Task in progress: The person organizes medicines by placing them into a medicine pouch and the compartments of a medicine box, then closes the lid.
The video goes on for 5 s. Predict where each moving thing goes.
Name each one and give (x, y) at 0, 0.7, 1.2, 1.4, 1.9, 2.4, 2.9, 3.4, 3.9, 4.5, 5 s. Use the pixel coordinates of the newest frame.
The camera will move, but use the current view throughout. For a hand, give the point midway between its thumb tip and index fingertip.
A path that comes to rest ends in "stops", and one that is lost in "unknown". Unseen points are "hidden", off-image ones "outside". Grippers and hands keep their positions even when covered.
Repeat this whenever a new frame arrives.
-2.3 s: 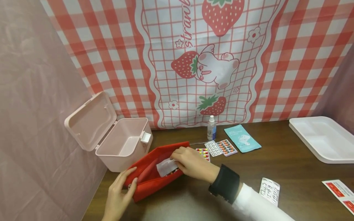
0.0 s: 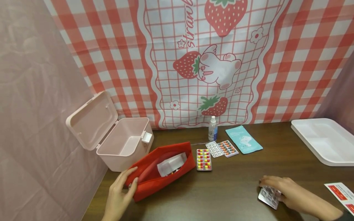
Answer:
silver foil blister pack: (269, 196) (266, 191) (258, 184) (252, 181) (232, 171) (198, 161) (174, 159) (170, 167) (170, 166) (173, 171) (173, 170)
right hand: (270, 189) (268, 188) (262, 183) (256, 179) (236, 169) (204, 159) (182, 156) (178, 163) (178, 162) (182, 166) (181, 164)

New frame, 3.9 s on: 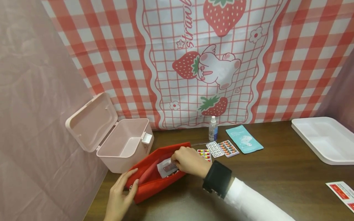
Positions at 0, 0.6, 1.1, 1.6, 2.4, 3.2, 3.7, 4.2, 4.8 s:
silver foil blister pack: (170, 167) (174, 172) (174, 171) (174, 171) (177, 170) stops
right hand: (178, 163) (182, 167) (181, 164) (180, 166) (193, 155) (207, 160) (201, 164) (206, 168) (211, 162)

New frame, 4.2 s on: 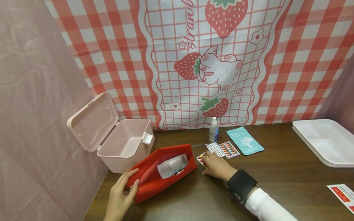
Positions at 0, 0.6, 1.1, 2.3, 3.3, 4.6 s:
red and yellow capsule blister pack: (204, 160) (206, 161) (206, 158) (209, 151) (176, 162) (167, 169)
right hand: (207, 169) (211, 163) (213, 162) (216, 153) (185, 161) (173, 167)

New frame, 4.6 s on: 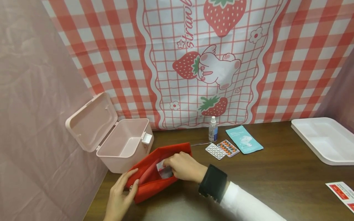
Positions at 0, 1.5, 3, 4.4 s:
red and yellow capsule blister pack: (166, 169) (169, 171) (174, 167) (174, 167)
right hand: (173, 167) (182, 164) (190, 153) (218, 152)

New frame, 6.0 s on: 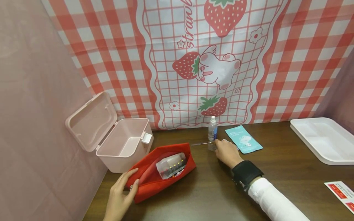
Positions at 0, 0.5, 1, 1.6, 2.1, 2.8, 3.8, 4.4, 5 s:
white tablet blister pack: (212, 147) (210, 146) (203, 147) (188, 156) (171, 165) (172, 171) (173, 171) (177, 171) (180, 170)
right hand: (220, 147) (219, 146) (213, 148) (198, 155) (180, 162) (182, 167) (185, 167) (186, 164) (192, 155)

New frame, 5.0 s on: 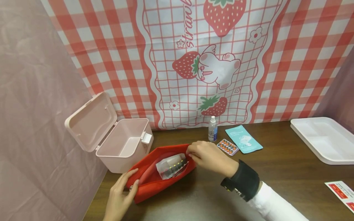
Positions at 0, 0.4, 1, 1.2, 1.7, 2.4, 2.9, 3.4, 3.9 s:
orange and blue capsule blister pack: (227, 147) (227, 147) (224, 146) (224, 146) (224, 146) (223, 148) (222, 150) (221, 150) (216, 149)
right hand: (192, 155) (206, 152) (228, 148) (230, 148) (230, 150) (230, 150) (227, 149) (226, 144) (221, 144)

